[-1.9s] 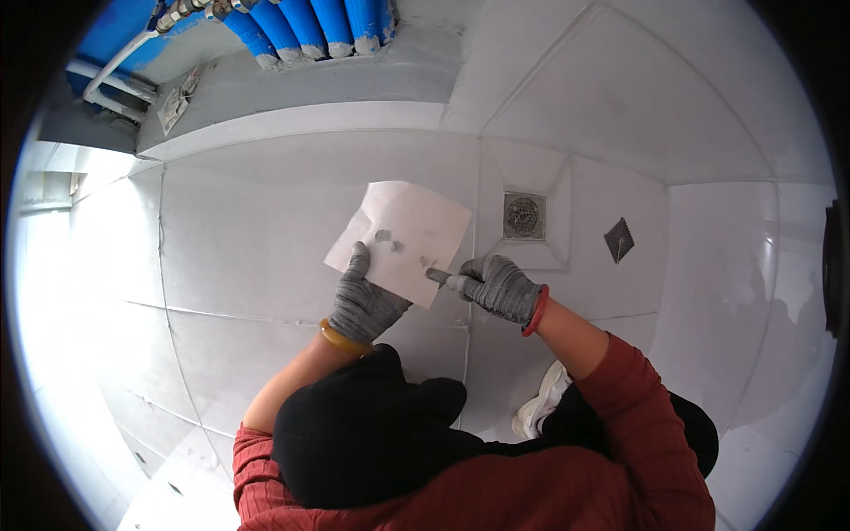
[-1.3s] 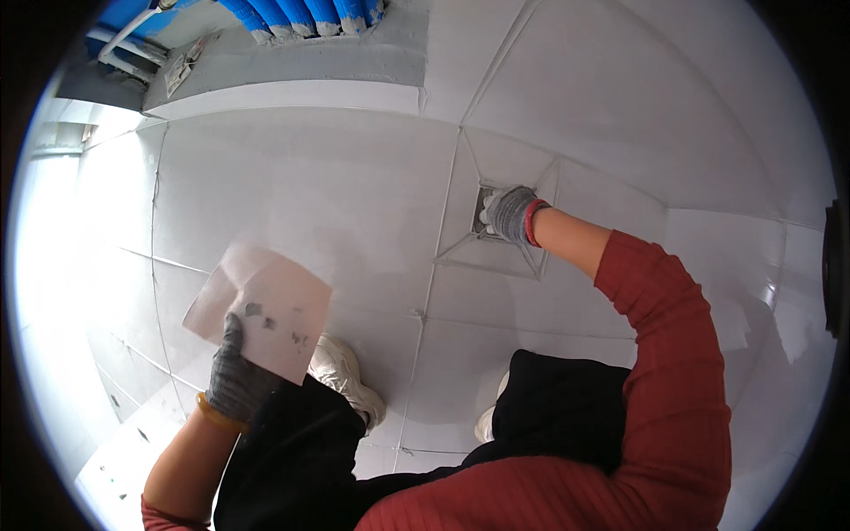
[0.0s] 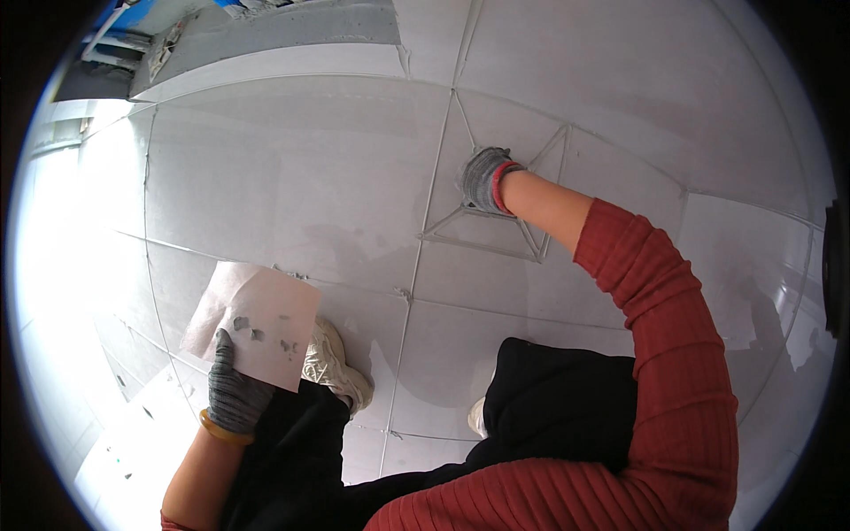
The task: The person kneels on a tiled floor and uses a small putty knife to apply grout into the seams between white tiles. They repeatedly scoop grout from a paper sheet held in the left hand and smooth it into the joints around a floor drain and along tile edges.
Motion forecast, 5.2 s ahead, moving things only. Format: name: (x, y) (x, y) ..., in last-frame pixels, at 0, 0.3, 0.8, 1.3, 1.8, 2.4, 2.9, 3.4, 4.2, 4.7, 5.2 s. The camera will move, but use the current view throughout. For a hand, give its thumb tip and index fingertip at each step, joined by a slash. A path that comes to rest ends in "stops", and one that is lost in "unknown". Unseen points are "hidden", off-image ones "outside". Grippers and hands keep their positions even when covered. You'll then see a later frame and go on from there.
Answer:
white paper sheet with grout smears: (252, 324) (253, 322) (253, 320) (253, 321) (252, 323) (251, 322) (247, 320) (285, 235) (340, 183) (312, 170) (313, 167)
small metal putty knife: hidden (500, 144) (508, 128) (498, 143) (494, 147) (507, 122) (509, 119) (423, 167) (445, 207) (485, 174) (482, 170)
left hand: (225, 328)/(261, 311) (225, 328)/(259, 310) (220, 324)/(256, 307) (221, 326)/(257, 309) (221, 327)/(258, 312) (219, 327)/(255, 309) (216, 330)/(247, 306) (256, 232)/(291, 219) (301, 170)/(353, 167) (278, 170)/(319, 164) (282, 166)/(322, 161)
right hand: (480, 194)/(478, 190) (481, 189)/(481, 183) (484, 167)/(483, 163) (483, 189)/(482, 184) (477, 191)/(479, 187) (490, 167)/(487, 162) (491, 152)/(492, 144) (430, 173)/(447, 195) (445, 212)/(463, 218) (486, 171)/(482, 176) (478, 167)/(476, 172)

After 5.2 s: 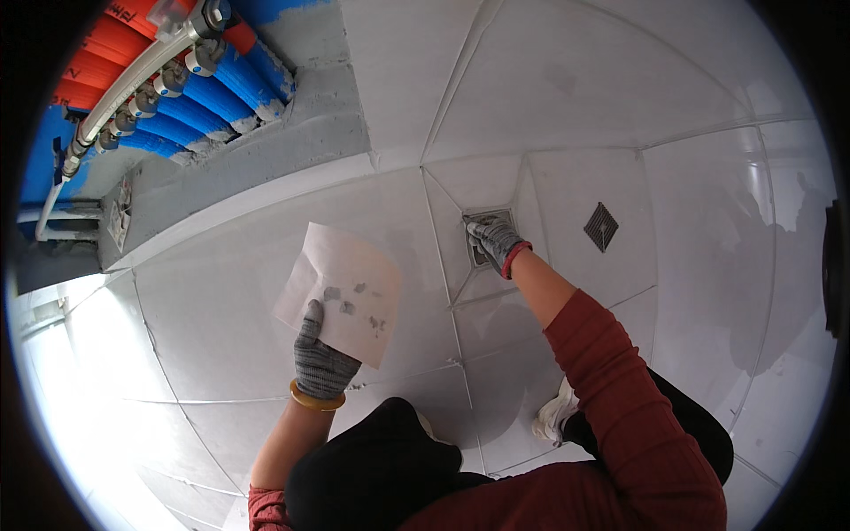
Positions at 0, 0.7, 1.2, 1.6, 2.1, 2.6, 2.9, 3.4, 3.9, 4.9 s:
white paper sheet with grout smears: (340, 293) (341, 291) (341, 291) (342, 289) (342, 290) (363, 295) (378, 295) (342, 288) (337, 291) (335, 296)
small metal putty knife: (470, 224) (472, 229) (475, 238) (477, 253) (490, 269) (429, 308) (420, 309) (497, 253) (484, 224) (487, 208)
left hand: (312, 304)/(343, 284) (312, 305)/(341, 283) (315, 308)/(343, 285) (316, 304)/(344, 282) (313, 304)/(340, 282) (328, 302)/(361, 279) (336, 304)/(371, 283) (313, 303)/(340, 278) (309, 301)/(337, 280) (306, 306)/(337, 284)
right hand: (466, 223)/(467, 228) (470, 230)/(471, 238) (470, 238)/(474, 245) (475, 260)/(480, 268) (486, 270)/(494, 282) (440, 317)/(452, 327) (427, 318)/(439, 324) (495, 255)/(507, 242) (491, 249)/(496, 242) (485, 212)/(487, 198)

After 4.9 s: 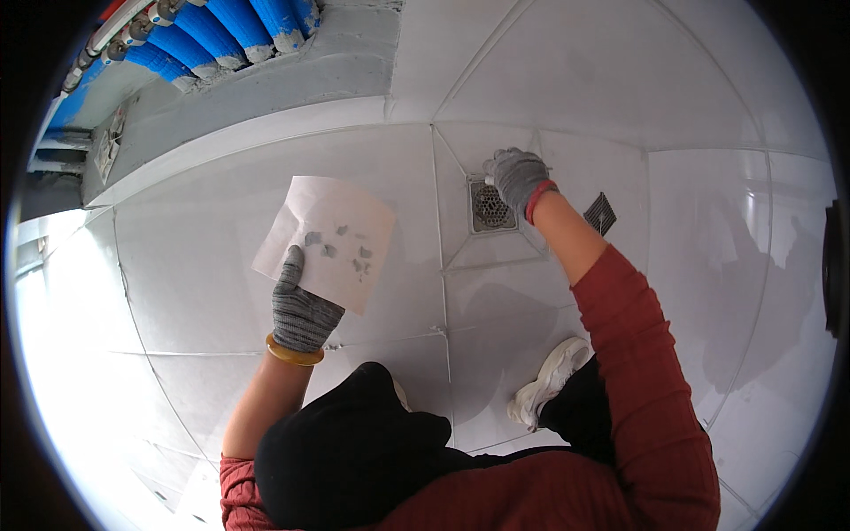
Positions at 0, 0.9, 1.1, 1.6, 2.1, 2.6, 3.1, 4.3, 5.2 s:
small metal putty knife: (490, 177) (480, 151) (502, 181) (485, 145) (482, 146) (485, 148) (485, 150) (479, 148) (467, 140)
right hand: (488, 180)/(492, 167) (483, 163)/(494, 160) (504, 183)/(507, 177) (490, 166)/(489, 164) (485, 167)/(485, 161) (483, 162)/(484, 157) (484, 165)/(484, 160) (481, 160)/(480, 155) (469, 142)/(471, 139)

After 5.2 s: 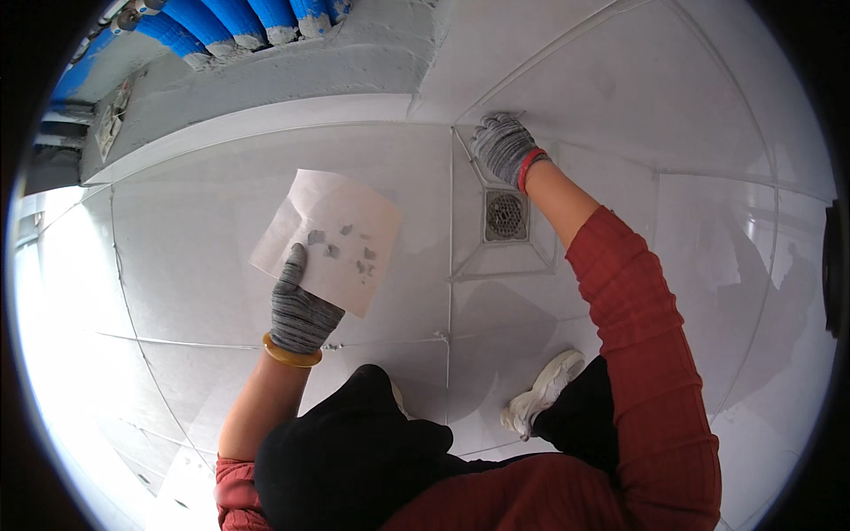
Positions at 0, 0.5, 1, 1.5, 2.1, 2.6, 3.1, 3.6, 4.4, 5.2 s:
small metal putty knife: (483, 145) (472, 131) (463, 142) (461, 137) (459, 141) (458, 137) (460, 139) (465, 137) (464, 138) (471, 147)
right hand: (486, 147)/(487, 143) (480, 142)/(479, 136) (472, 149)/(480, 154) (460, 143)/(465, 155) (455, 147)/(461, 158) (454, 143)/(461, 155) (458, 144)/(465, 154) (464, 143)/(472, 151) (460, 144)/(474, 151) (470, 153)/(488, 155)

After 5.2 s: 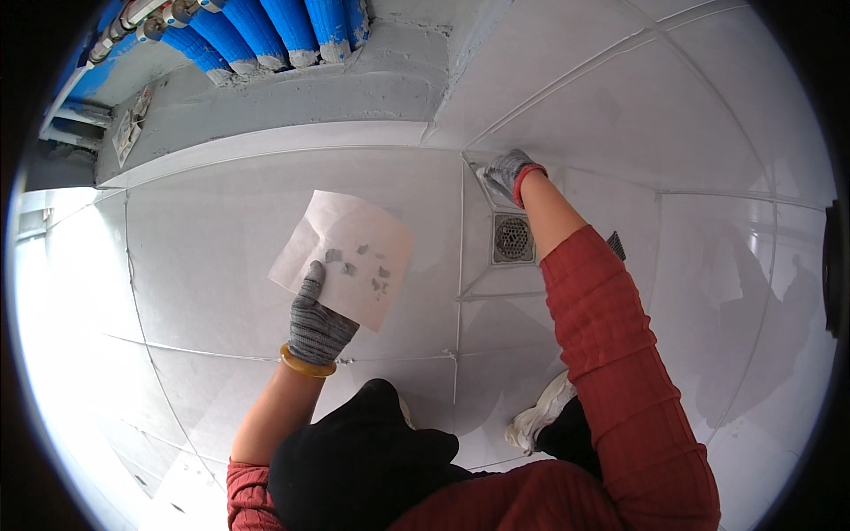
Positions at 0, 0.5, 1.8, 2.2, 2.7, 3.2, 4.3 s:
small metal putty knife: (478, 170) (496, 210) (423, 255) (459, 160) (457, 158) (457, 157) (458, 198)
right hand: (477, 176)/(494, 177) (506, 216)/(513, 216) (436, 259)/(448, 258) (456, 165)/(459, 175) (455, 157)/(456, 170) (455, 157)/(455, 169) (457, 198)/(457, 212)

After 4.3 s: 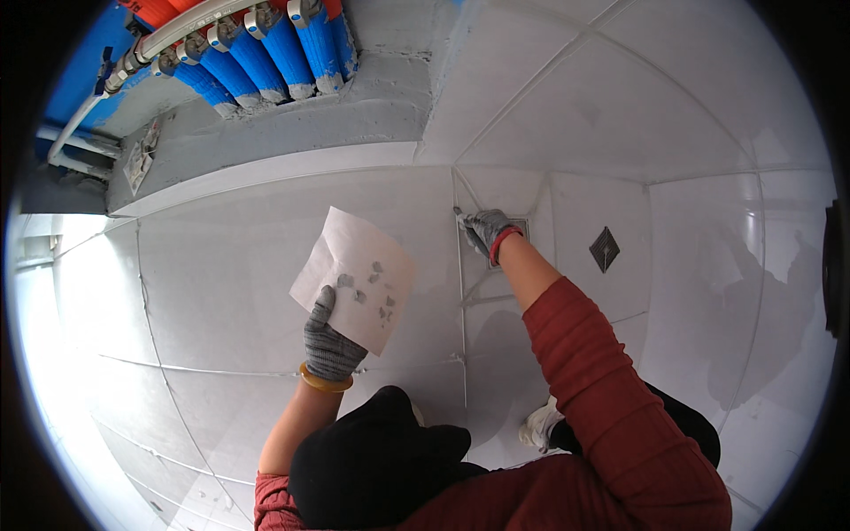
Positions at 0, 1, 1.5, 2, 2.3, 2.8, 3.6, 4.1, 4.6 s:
white paper sheet with grout smears: (355, 279) (352, 282) (355, 280) (356, 279) (356, 280) (357, 280) (379, 294) (377, 295) (335, 317)
small metal putty knife: (461, 215) (461, 196) (462, 222) (463, 248) (463, 260) (462, 293) (417, 291) (464, 271) (467, 282)
left hand: (325, 291)/(356, 272) (324, 294)/(354, 276) (326, 292)/(353, 275) (326, 292)/(354, 274) (326, 292)/(356, 273) (329, 289)/(359, 274) (340, 292)/(380, 278) (332, 301)/(370, 282) (302, 329)/(332, 304)
right hand: (460, 215)/(460, 228) (460, 190)/(461, 201) (459, 228)/(465, 238) (458, 257)/(460, 269) (465, 265)/(461, 274) (461, 291)/(464, 299) (426, 298)/(435, 299) (467, 276)/(472, 266) (481, 273)/(480, 268)

